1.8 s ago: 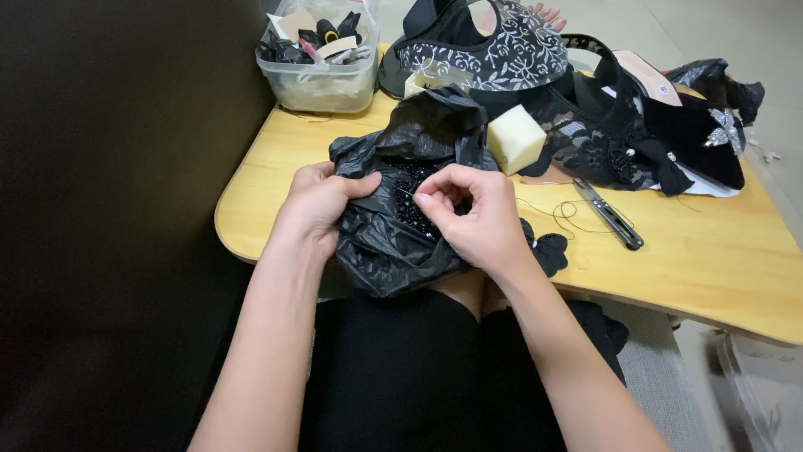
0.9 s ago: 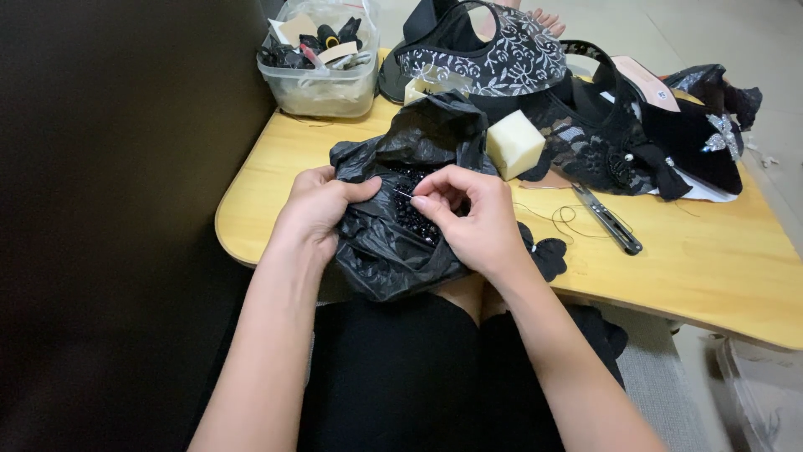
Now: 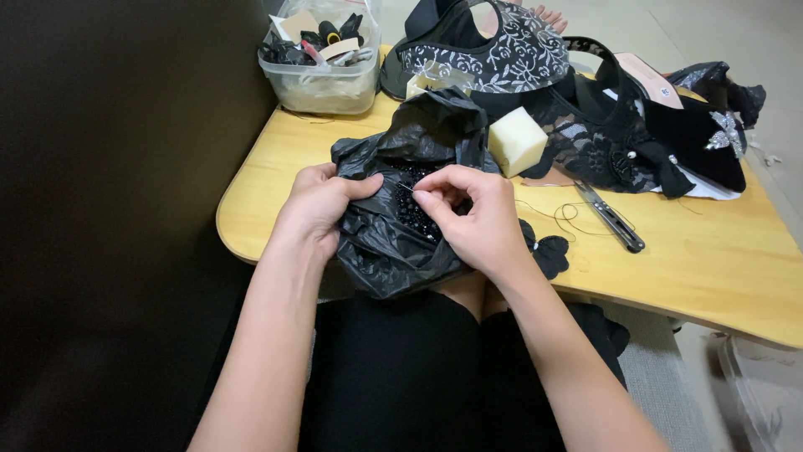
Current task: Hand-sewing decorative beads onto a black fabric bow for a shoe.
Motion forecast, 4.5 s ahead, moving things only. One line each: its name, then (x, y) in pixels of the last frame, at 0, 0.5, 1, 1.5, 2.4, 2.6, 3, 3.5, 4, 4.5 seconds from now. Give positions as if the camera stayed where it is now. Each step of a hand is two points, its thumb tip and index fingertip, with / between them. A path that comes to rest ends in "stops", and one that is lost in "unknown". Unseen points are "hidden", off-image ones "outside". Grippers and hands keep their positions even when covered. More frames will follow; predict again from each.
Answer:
black plastic bag of beads: (404, 196) (405, 195) (405, 195) (406, 196) (406, 196) (405, 195) (404, 191) (399, 174) (389, 169) (389, 169)
sewing needle with black thread: (408, 188) (408, 189) (417, 183) (407, 188) (410, 193) (410, 192) (417, 173) (523, 147) (518, 150) (515, 159)
left hand: (381, 177)/(362, 173) (380, 177)/(363, 172) (381, 178)/(364, 172) (381, 178)/(364, 172) (382, 176)/(363, 172) (382, 176)/(363, 171) (378, 174)/(360, 168) (352, 144)/(313, 110) (503, 141)/(522, 144) (502, 154)/(508, 147)
right hand: (421, 196)/(414, 189) (420, 196)/(413, 190) (421, 188)/(404, 173) (419, 197)/(412, 188) (421, 200)/(414, 192) (420, 199)/(414, 185) (428, 181)/(421, 172) (542, 149)/(509, 166) (541, 147)/(509, 167) (536, 148)/(509, 158)

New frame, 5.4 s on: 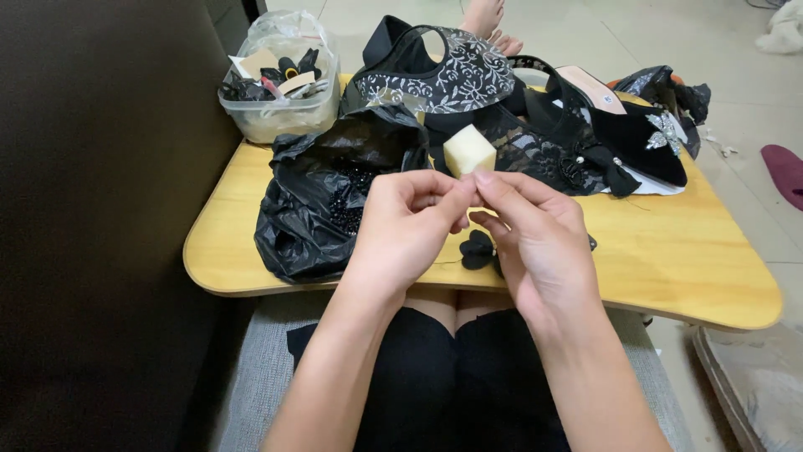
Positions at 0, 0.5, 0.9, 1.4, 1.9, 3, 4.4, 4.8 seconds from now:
sewing needle with black thread: (472, 180) (327, 140) (365, 174) (402, 206) (430, 231) (441, 242) (490, 212) (497, 214)
black fabric bow: (483, 252) (480, 228) (303, 238) (428, 315) (398, 293) (403, 269) (469, 238) (471, 242)
left hand: (473, 188)/(481, 200) (295, 145)/(316, 163) (293, 143)/(300, 160) (463, 250)/(482, 253) (429, 230)/(430, 246) (436, 235)/(438, 238) (478, 237)/(487, 220) (488, 229)/(485, 232)
right hand: (479, 173)/(471, 177) (624, 156)/(624, 166) (643, 186)/(648, 185) (447, 211)/(412, 214) (454, 243)/(446, 245) (455, 248)/(445, 255) (501, 219)/(492, 217) (508, 224)/(505, 217)

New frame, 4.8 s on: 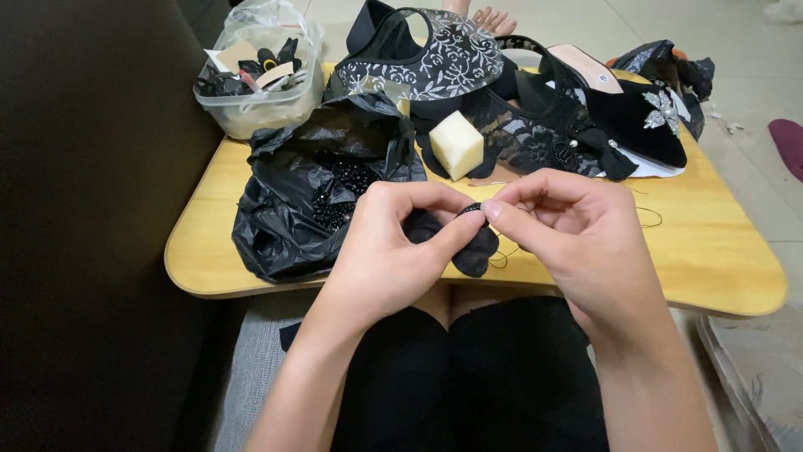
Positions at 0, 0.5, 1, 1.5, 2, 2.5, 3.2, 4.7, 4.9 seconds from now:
sewing needle with black thread: (484, 206) (488, 207) (490, 210) (491, 211) (492, 209) (491, 208) hidden (489, 159) (482, 163)
black fabric bow: (457, 236) (457, 232) (456, 236) (459, 237) (458, 238) (460, 239) (213, 150) (452, 184) (455, 184)
left hand: (474, 222)/(472, 225) (481, 222)/(478, 213) (479, 225)/(480, 213) (480, 224)/(480, 211) (480, 217)/(484, 213) (476, 218)/(480, 211) (194, 122)/(190, 111) (449, 166)/(450, 151) (455, 166)/(458, 146)
right hand: (496, 216)/(492, 208) (503, 216)/(496, 207) (501, 217)/(496, 211) (503, 217)/(500, 212) (499, 219)/(496, 214) (502, 216)/(498, 212) (649, 164)/(645, 184) (515, 177)/(507, 185) (508, 180)/(502, 188)

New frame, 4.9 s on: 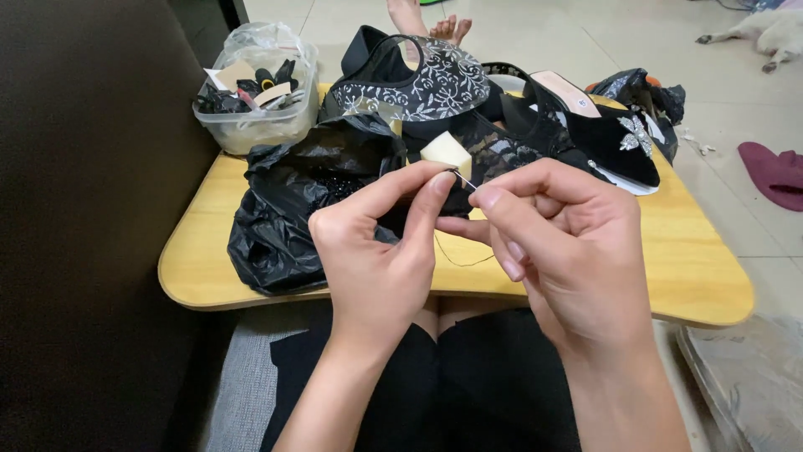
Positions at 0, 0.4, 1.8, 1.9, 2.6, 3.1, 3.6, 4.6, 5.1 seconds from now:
sewing needle with black thread: (467, 181) (469, 180) (501, 186) (505, 190) (452, 213) (451, 221) (455, 215) (479, 179) (452, 198)
black fabric bow: (442, 201) (447, 204) (457, 206) (457, 222) (425, 261) (428, 270) (434, 271) (423, 242) (430, 227)
left hand: (442, 184)/(444, 166) (449, 187)/(450, 168) (454, 181)/(454, 166) (452, 195)/(456, 180) (429, 233)/(432, 231) (439, 245)/(442, 241) (444, 250)/(450, 236) (424, 219)/(427, 205) (429, 203)/(431, 185)
right hand: (491, 197)/(485, 204) (492, 196)/(487, 207) (532, 180)/(522, 188) (546, 168)/(535, 171) (463, 235)/(452, 230) (466, 236)/(465, 240) (470, 231)/(466, 233) (491, 196)/(481, 194) (467, 216)/(462, 214)

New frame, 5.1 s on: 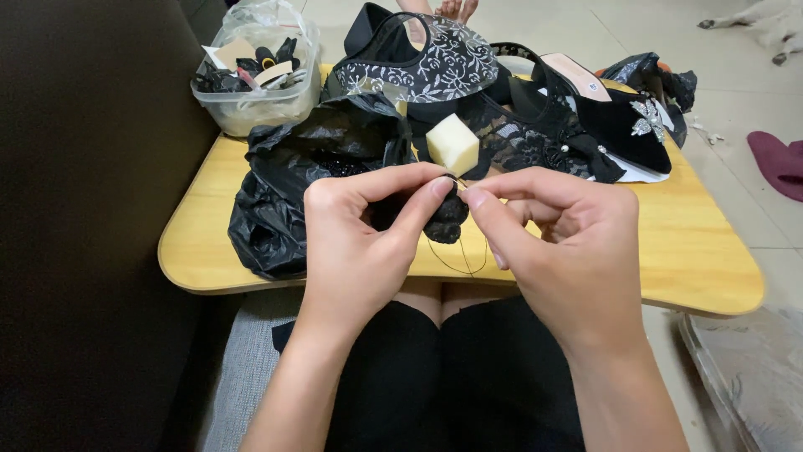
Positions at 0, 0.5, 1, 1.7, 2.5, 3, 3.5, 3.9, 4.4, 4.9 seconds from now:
right hand: (477, 203)/(472, 200) (482, 202)/(477, 200) (479, 202)/(477, 199) (482, 202)/(477, 200) (478, 204)/(473, 206) (480, 204)/(473, 200) (476, 204)/(472, 201) (473, 201)/(471, 201) (470, 203)/(467, 200) (462, 203)/(452, 202)

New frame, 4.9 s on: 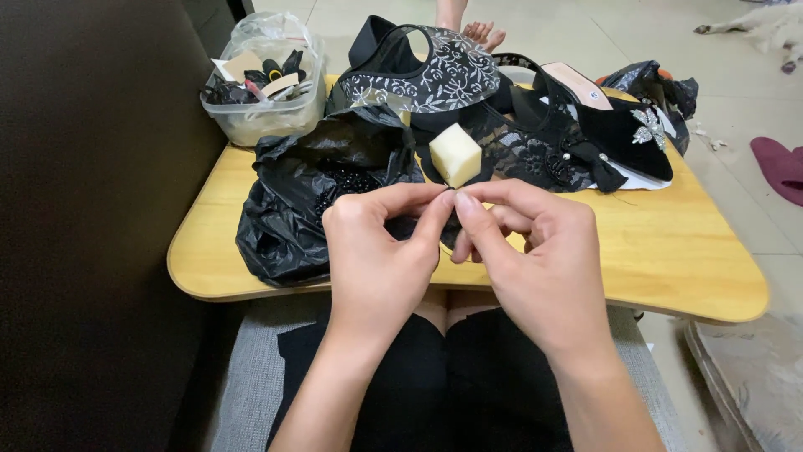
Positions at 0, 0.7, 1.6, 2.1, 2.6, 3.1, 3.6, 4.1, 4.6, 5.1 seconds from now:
sewing needle with black thread: (454, 191) (451, 194) (520, 177) (528, 189) (588, 184) (445, 207) (432, 215) (446, 217) (504, 202) (541, 204)
black fabric bow: (447, 226) (433, 232) (448, 245) (431, 244) (251, 202) (406, 254) (394, 246) (413, 246) (364, 231) (312, 220)
left hand: (443, 201)/(441, 192) (436, 200)/(435, 189) (450, 219)/(461, 201) (432, 216)/(451, 208) (249, 181)/(258, 140) (413, 216)/(440, 216) (399, 207)/(423, 209) (420, 206)/(442, 214) (363, 190)/(387, 188) (312, 173)/(334, 177)
right hand: (462, 209)/(452, 208) (459, 210)/(447, 204) (540, 170)/(517, 179) (556, 157)/(535, 165) (589, 191)/(600, 190) (453, 212)/(430, 199) (447, 225)/(446, 239) (458, 228)/(448, 230) (518, 211)/(513, 210) (554, 212)/(552, 212)

